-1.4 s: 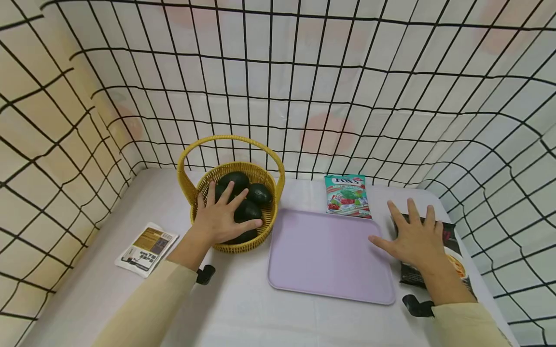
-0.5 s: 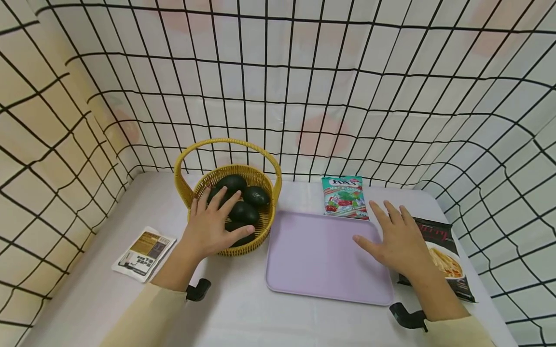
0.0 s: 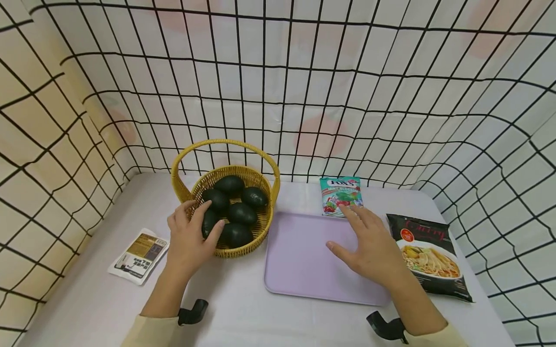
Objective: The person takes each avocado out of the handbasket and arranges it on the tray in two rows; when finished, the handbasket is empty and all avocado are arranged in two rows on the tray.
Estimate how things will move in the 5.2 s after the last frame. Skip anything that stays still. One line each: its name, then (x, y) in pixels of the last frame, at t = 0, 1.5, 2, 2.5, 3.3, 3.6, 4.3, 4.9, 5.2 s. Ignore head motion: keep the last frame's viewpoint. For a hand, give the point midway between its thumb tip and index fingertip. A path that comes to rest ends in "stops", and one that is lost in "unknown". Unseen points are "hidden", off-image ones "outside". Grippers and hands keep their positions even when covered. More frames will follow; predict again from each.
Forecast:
dark green avocado: (235, 235) (235, 235) (235, 235) (231, 230) (229, 228) (229, 221) (256, 217) (285, 202) (304, 196)
left hand: (220, 211) (201, 210) stops
right hand: (337, 224) (270, 229) (235, 227) (232, 232) (230, 230) (232, 222) (261, 215) (297, 198) (316, 191)

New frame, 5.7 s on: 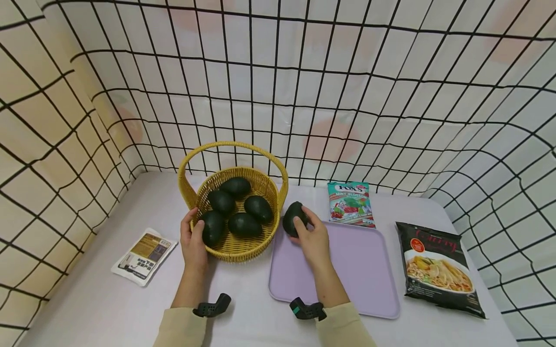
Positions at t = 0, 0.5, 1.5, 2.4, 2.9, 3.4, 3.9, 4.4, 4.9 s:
dark green avocado: (244, 226) (244, 226) (244, 226) (237, 225) (237, 227) (238, 219) (239, 216) (256, 218) (284, 218)
right hand: (303, 211) (293, 220) (299, 213) (237, 222) (240, 224) (239, 216) (242, 215) (261, 216) (289, 213)

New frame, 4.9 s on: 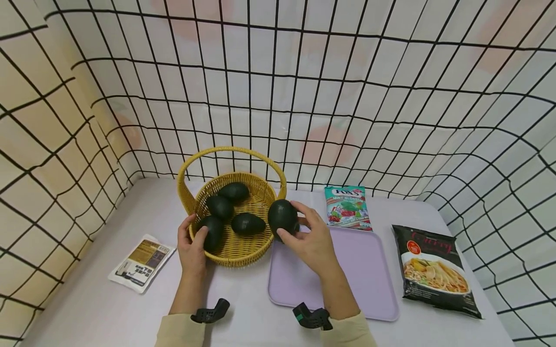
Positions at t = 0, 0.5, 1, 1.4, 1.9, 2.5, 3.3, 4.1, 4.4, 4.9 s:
dark green avocado: (283, 220) (320, 220) (331, 231) stops
right hand: (288, 216) (325, 213) (335, 223) (333, 225) (335, 224) (335, 225) (336, 218) (275, 224) (257, 223) (241, 215)

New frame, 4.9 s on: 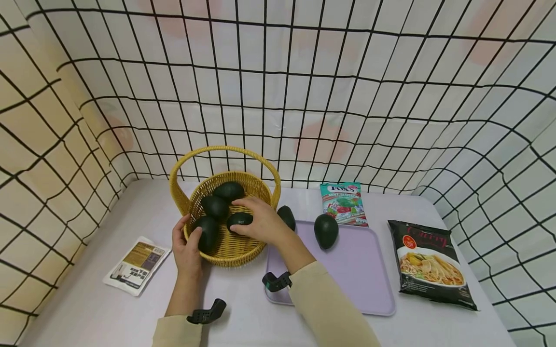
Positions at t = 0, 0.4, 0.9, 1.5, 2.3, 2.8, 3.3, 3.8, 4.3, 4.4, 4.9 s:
dark green avocado: (242, 222) (238, 222) (235, 224) (235, 222) (239, 214) (257, 217) (282, 216) (321, 216) (350, 216) (356, 218) (368, 231)
right hand: (236, 215) (234, 219) (235, 224) (234, 222) (241, 212) (259, 215) (285, 212) (324, 211) (354, 209) (359, 211) (371, 222)

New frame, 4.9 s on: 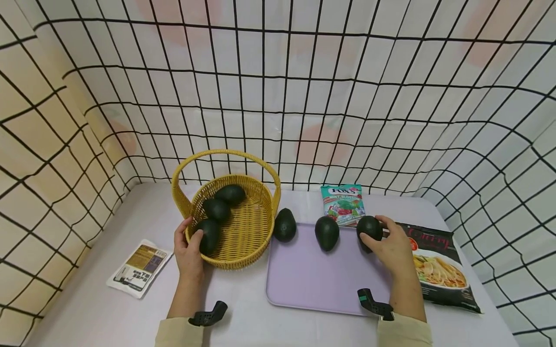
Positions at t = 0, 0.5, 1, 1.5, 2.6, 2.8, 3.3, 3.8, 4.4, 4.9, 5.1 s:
right hand: (372, 224) (372, 231) (375, 230) (374, 229) (374, 229) (374, 229) (374, 227) (371, 214) (324, 220) (269, 235) (250, 234)

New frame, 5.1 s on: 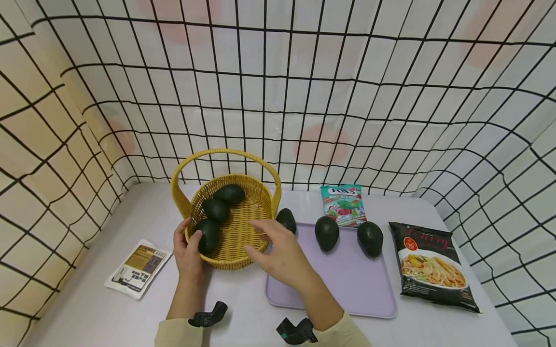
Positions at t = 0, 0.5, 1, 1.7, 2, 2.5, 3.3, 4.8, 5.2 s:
dark green avocado: (207, 236) (207, 236) (208, 236) (208, 236) (210, 233) (217, 219) (224, 203) (265, 234) (275, 245)
right hand: (250, 235) (219, 229) (211, 229) (209, 227) (211, 225) (220, 212) (229, 197) (268, 226) (275, 237)

